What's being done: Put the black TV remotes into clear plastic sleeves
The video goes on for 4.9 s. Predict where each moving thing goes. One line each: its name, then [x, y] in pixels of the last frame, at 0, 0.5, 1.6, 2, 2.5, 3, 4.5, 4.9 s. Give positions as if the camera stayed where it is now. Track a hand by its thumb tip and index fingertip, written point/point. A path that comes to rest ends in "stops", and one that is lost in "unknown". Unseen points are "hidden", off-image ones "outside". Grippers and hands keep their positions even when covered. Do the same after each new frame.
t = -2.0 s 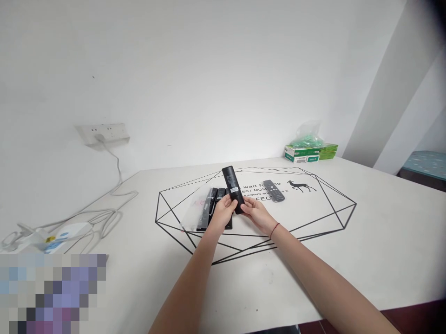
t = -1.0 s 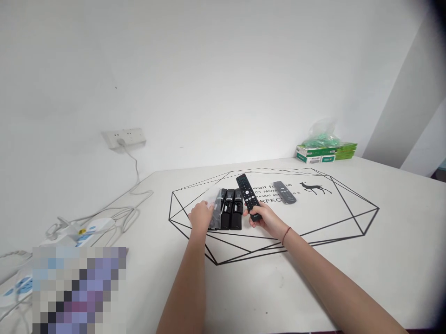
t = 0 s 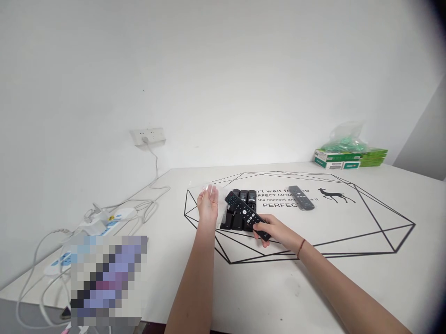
black TV remote: [247, 214] [248, 215] [245, 190] [259, 182] [261, 182] [269, 190] [292, 195] [292, 198]
clear plastic sleeve: [206, 193] [208, 194] [244, 187] [260, 185] [262, 190] [269, 192] [292, 195] [292, 198]
left hand: [207, 190]/[206, 190] [210, 189]/[207, 189] [249, 190]/[254, 192] [265, 195]/[268, 194] [271, 206]/[273, 196] [262, 198]/[266, 201] [257, 200]/[255, 196] [237, 198]/[236, 193]
right hand: [254, 227]/[256, 230] [254, 227]/[255, 230] [259, 215]/[259, 196] [268, 209]/[262, 194] [271, 212]/[265, 191] [278, 205]/[270, 194] [294, 206]/[296, 204] [251, 227]/[252, 207]

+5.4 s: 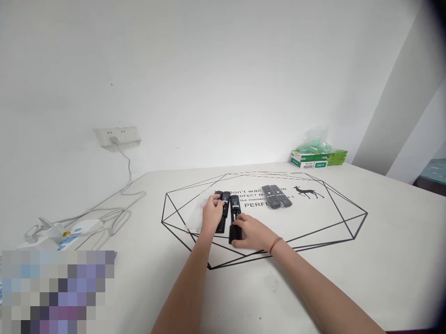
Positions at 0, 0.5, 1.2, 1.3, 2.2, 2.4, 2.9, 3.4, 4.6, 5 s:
black TV remote: [235, 210] [234, 210] [235, 208] [235, 208] [238, 190] [237, 190] [245, 200] [235, 207] [222, 208] [226, 193]
black battery cover: [235, 234] [237, 222] hidden hidden hidden hidden hidden hidden hidden hidden
clear plastic sleeve: hidden hidden hidden hidden hidden hidden hidden [196, 202] [203, 191] [224, 191]
left hand: [220, 203]/[221, 196] [226, 207]/[228, 206] [234, 216]/[234, 213] [235, 215]/[235, 213] [242, 204]/[241, 198] [243, 204]/[240, 200] [206, 202]/[203, 202] [190, 197]/[192, 196] [211, 191]/[219, 189] [227, 193]/[231, 192]
right hand: [234, 244]/[232, 228] [237, 228]/[234, 215] [235, 221]/[240, 221] [235, 220]/[239, 222] [243, 210]/[239, 202] [242, 211]/[239, 203] [243, 208]/[244, 213] [237, 212]/[236, 220] [233, 221]/[228, 217] [237, 215]/[240, 199]

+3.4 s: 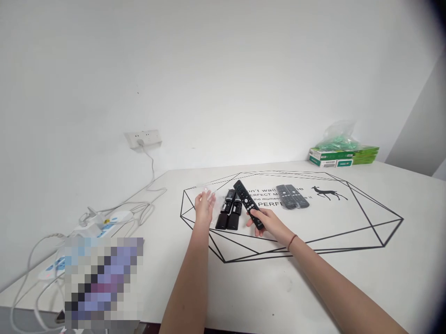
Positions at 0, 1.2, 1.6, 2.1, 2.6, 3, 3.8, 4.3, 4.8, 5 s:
black TV remote: [249, 204] [236, 204] [240, 191] [247, 183] [257, 186] [256, 188] [315, 184] [305, 194] stops
clear plastic sleeve: [211, 199] [218, 188] [238, 188] [247, 186] [258, 189] [256, 189] [315, 184] [305, 194] stops
left hand: [206, 193]/[208, 193] [225, 189]/[233, 187] [240, 191]/[244, 190] [255, 195]/[255, 191] [261, 203]/[262, 195] [250, 194]/[254, 195] [243, 197]/[240, 191] [230, 196]/[232, 190] [227, 199]/[233, 195] [229, 200]/[235, 197]
right hand: [251, 210]/[249, 217] [246, 218]/[242, 214] [251, 212]/[253, 197] [260, 207]/[254, 194] [267, 204]/[261, 193] [264, 207]/[256, 196] [323, 193]/[320, 190] [313, 192]/[313, 188] [233, 232]/[233, 208] [234, 229]/[232, 214]

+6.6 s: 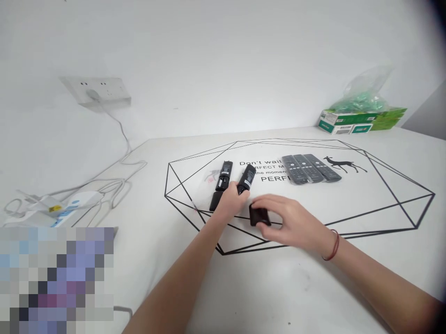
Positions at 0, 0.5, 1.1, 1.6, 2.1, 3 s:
black TV remote: [245, 182] [254, 180] [250, 180] [265, 183] [255, 194] [240, 206]
black battery cover: [259, 215] [255, 199] [253, 197] hidden hidden hidden
clear plastic sleeve: hidden hidden hidden hidden [198, 175] [208, 164]
left hand: [247, 193]/[244, 188] [245, 177]/[263, 183] [244, 176]/[257, 179] [221, 174]/[220, 169] [197, 170]/[198, 172] [207, 162]/[207, 163]
right hand: [261, 224]/[252, 214] [260, 212]/[253, 198] [261, 211]/[254, 194] [263, 207]/[257, 194] [259, 218]/[248, 205] [253, 227]/[239, 216]

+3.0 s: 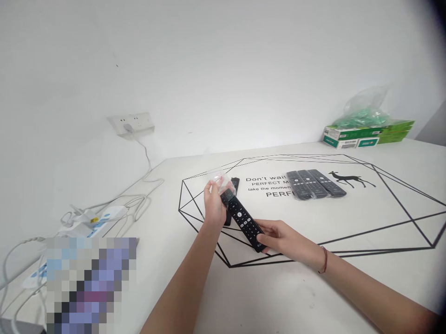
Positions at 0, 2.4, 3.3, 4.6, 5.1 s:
black TV remote: [242, 218] [269, 197] [268, 175] [273, 174] [310, 156]
clear plastic sleeve: [217, 182] [269, 197] [269, 178] [273, 174] [310, 156]
left hand: [216, 180]/[216, 181] [272, 204]/[263, 194] [273, 192]/[270, 187] [269, 190]/[272, 191] [278, 199]/[265, 179]
right hand: [257, 239]/[244, 229] outside [277, 210]/[268, 194] [283, 205]/[271, 190] [325, 175]/[317, 171]

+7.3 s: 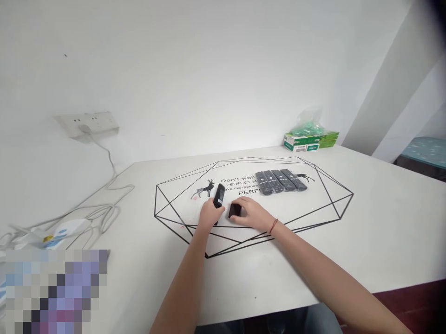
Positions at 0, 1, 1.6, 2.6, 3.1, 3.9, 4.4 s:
black TV remote: [218, 199] [221, 196] [234, 199] [221, 209] [220, 208] [221, 211] [213, 209]
black battery cover: [236, 211] [223, 211] hidden hidden hidden hidden hidden
clear plastic sleeve: [192, 202] [192, 202] [187, 200] [182, 198] [181, 197] [189, 186] [197, 198]
left hand: [223, 207]/[219, 202] [213, 191]/[226, 193] [193, 201]/[190, 200] [179, 196]/[178, 191] [178, 197]/[178, 192] [198, 189]/[202, 187] [205, 196]/[204, 192]
right hand: [234, 218]/[231, 205] [226, 220]/[221, 208] [238, 211]/[239, 209] [230, 219]/[228, 217] [230, 219]/[228, 217] [226, 218]/[224, 220] [226, 227]/[220, 209]

